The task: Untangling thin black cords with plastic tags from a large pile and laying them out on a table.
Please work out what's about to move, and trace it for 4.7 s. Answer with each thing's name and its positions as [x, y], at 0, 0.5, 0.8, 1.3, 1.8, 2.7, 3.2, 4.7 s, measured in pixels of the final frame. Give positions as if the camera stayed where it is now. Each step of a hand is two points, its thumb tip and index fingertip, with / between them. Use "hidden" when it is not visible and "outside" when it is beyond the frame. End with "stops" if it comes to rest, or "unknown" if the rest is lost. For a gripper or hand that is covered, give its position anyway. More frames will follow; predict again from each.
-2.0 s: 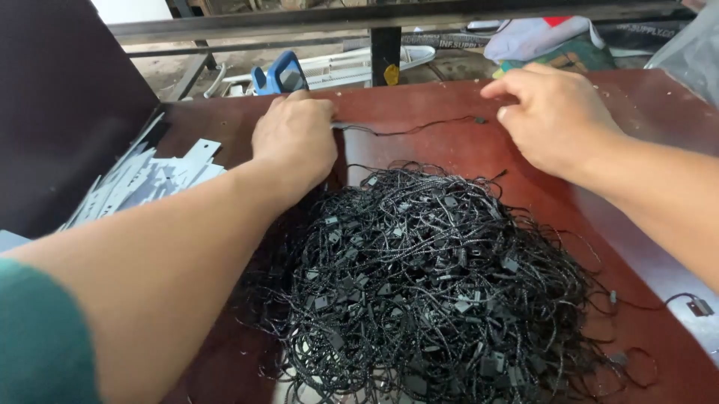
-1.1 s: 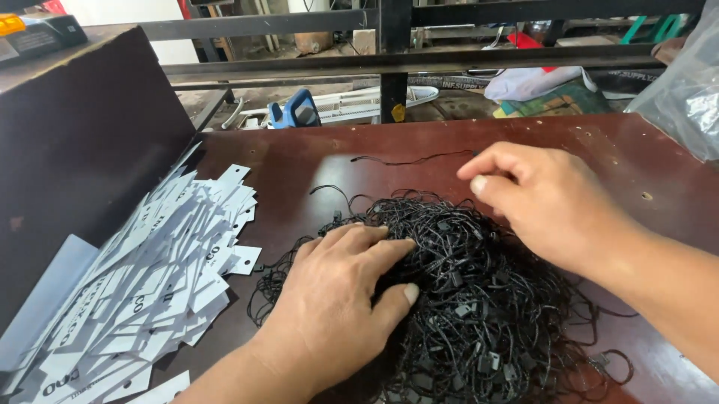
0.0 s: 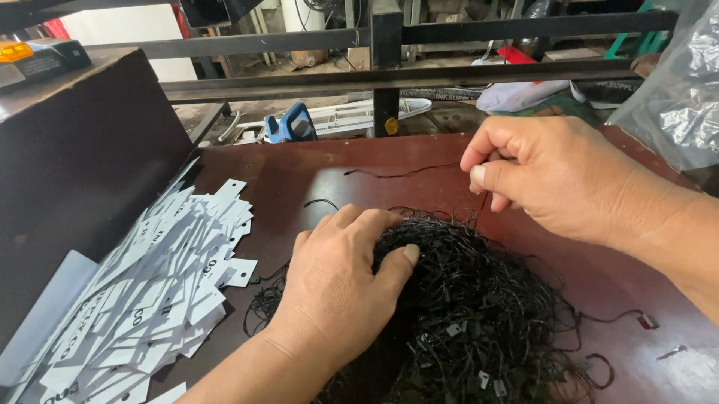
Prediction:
thin black cord with plastic tag: [483, 206] [466, 220] [459, 210] [456, 174] [495, 123] [405, 176] [411, 180] [411, 180]
left hand: [410, 249]/[400, 225] [454, 270]/[421, 221] [446, 241]/[421, 210] [471, 184]/[437, 144] [432, 178]/[430, 197] [337, 175]/[343, 179] [322, 176]/[336, 165] [399, 221]/[395, 216]
right hand: [478, 180]/[471, 184] [466, 198]/[463, 209] [461, 188]/[454, 192] [463, 150]/[462, 148] [578, 61]/[581, 52] [469, 202]/[455, 169] [498, 177]/[477, 168] [486, 214]/[482, 223]

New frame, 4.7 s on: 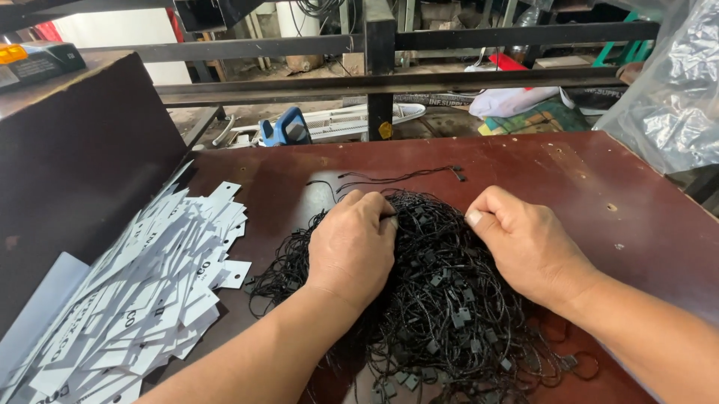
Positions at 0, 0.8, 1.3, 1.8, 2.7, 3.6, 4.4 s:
thin black cord with plastic tag: [461, 219] [465, 215] [450, 198] [439, 198] [425, 202] [405, 179] [407, 171]
left hand: [391, 224]/[387, 219] [379, 217]/[385, 196] [442, 198]/[453, 180] [379, 201]/[387, 208] [320, 196]/[307, 214] [339, 169]/[336, 177] [347, 165]/[345, 168]
right hand: [476, 218]/[472, 226] [490, 208]/[482, 212] [453, 189]/[450, 192] [492, 185]/[497, 189] [531, 201]/[529, 170] [474, 179]/[471, 172] [465, 160]/[465, 167]

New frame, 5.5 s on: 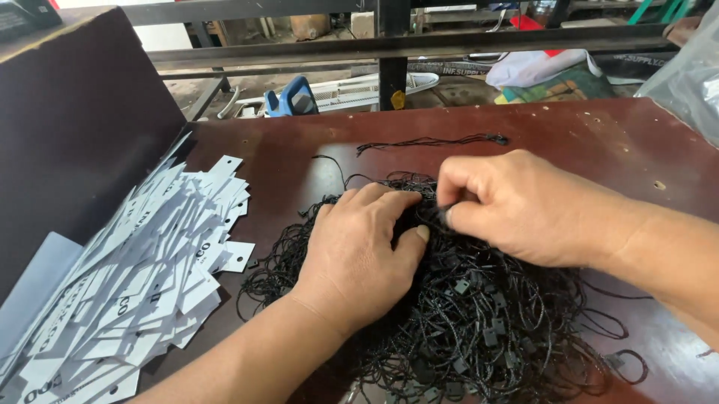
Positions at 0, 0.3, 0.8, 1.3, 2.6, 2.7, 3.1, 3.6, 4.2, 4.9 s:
thin black cord with plastic tag: [440, 211] [472, 193] [483, 169] [506, 165] [502, 108] [507, 123] [509, 134] [476, 167] [433, 143] [431, 163]
left hand: [423, 231]/[418, 200] [426, 233]/[420, 203] [500, 206]/[465, 130] [454, 191]/[450, 219] [540, 129]/[533, 143] [485, 166]/[487, 192] [397, 197]/[401, 214] [405, 162]/[395, 174] [346, 145]/[351, 150] [395, 181]/[395, 166]
right hand: [454, 217]/[455, 225] [477, 188]/[488, 194] [489, 153]/[487, 160] [530, 130]/[514, 118] [522, 52]/[516, 58] [536, 78]/[526, 84] [622, 81]/[625, 73] [562, 171]/[549, 171] [516, 144]/[509, 137] [540, 206]/[518, 184]

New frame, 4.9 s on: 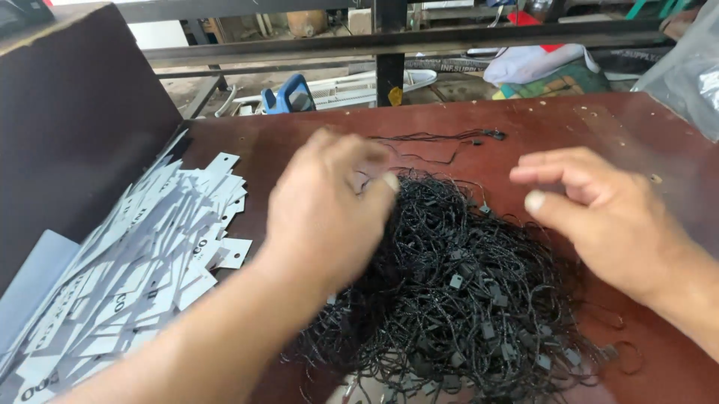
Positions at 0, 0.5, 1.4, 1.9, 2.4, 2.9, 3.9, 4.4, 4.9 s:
thin black cord with plastic tag: hidden [476, 207] [506, 199] [547, 66] [535, 83] [456, 127] [424, 141] [430, 141] [425, 144]
left hand: [389, 178]/[390, 163] [404, 212]/[393, 207] [420, 171]/[408, 136] [464, 133]/[457, 160] [429, 158]/[436, 167] [357, 135]/[355, 149] [366, 150]/[371, 156] [372, 140]/[366, 144] [356, 132]/[355, 140]
right hand: [534, 202]/[512, 180] [487, 210]/[478, 205] [514, 169]/[503, 176] outside outside [543, 110]/[545, 116] [489, 143]/[473, 144] [481, 143]/[473, 137] [494, 142]/[486, 128]

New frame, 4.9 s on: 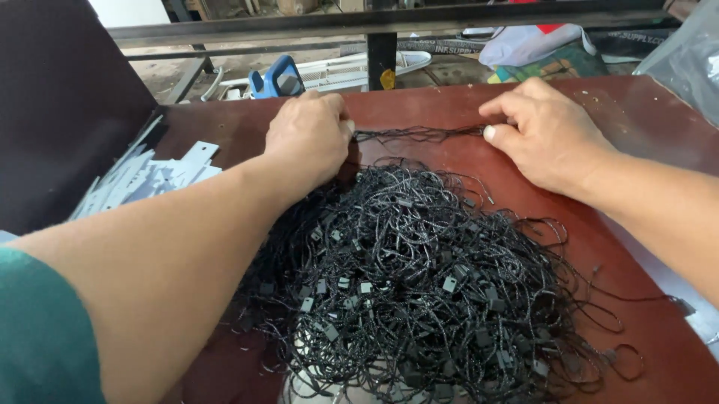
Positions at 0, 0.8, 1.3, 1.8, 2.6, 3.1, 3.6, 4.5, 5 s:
thin black cord with plastic tag: [418, 132] [433, 136] stops
thin black cord with plastic tag: hidden hidden hidden hidden hidden [490, 208] [512, 207] [465, 157] [403, 153]
left hand: [345, 118]/[343, 127] [384, 231]/[374, 208] [380, 229]/[370, 196] [381, 230]/[371, 212] [383, 231]/[371, 213] [384, 231]/[371, 210] [436, 189]/[401, 107] [379, 69]/[396, 51] [361, 83]/[397, 57]
right hand: [491, 130]/[483, 114] [517, 240]/[521, 246] [566, 234]/[557, 215] [542, 193]/[526, 197] [502, 212]/[485, 217] [509, 210]/[527, 221] [519, 183]/[505, 183] [543, 177]/[532, 197] [568, 150]/[526, 160]

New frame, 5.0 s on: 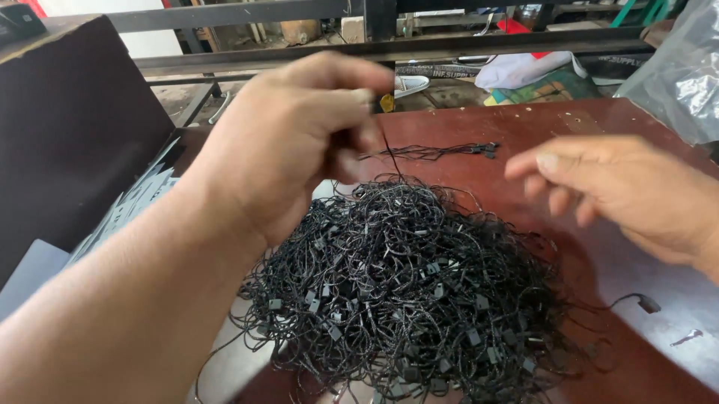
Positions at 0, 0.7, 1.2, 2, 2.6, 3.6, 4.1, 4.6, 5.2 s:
thin black cord with plastic tag: [395, 166] [418, 140] [419, 151] stops
thin black cord with plastic tag: hidden hidden hidden [491, 227] [500, 219] [516, 212] [507, 170] [509, 187] [506, 168]
left hand: [360, 110]/[390, 89] [340, 135]/[354, 140] [343, 153]/[359, 155] [376, 197]/[378, 204] [378, 197]/[379, 210] [524, 224]/[510, 205] [468, 178]/[467, 207] [432, 172]/[448, 193] [507, 178]/[488, 188]
right hand: [546, 165]/[511, 174] [503, 145]/[490, 154] [486, 144]/[477, 142] [502, 239]/[503, 241] [519, 222]/[514, 232] [514, 187]/[515, 205] [544, 166]/[522, 164] [543, 158]/[518, 154] [518, 160]/[512, 154]

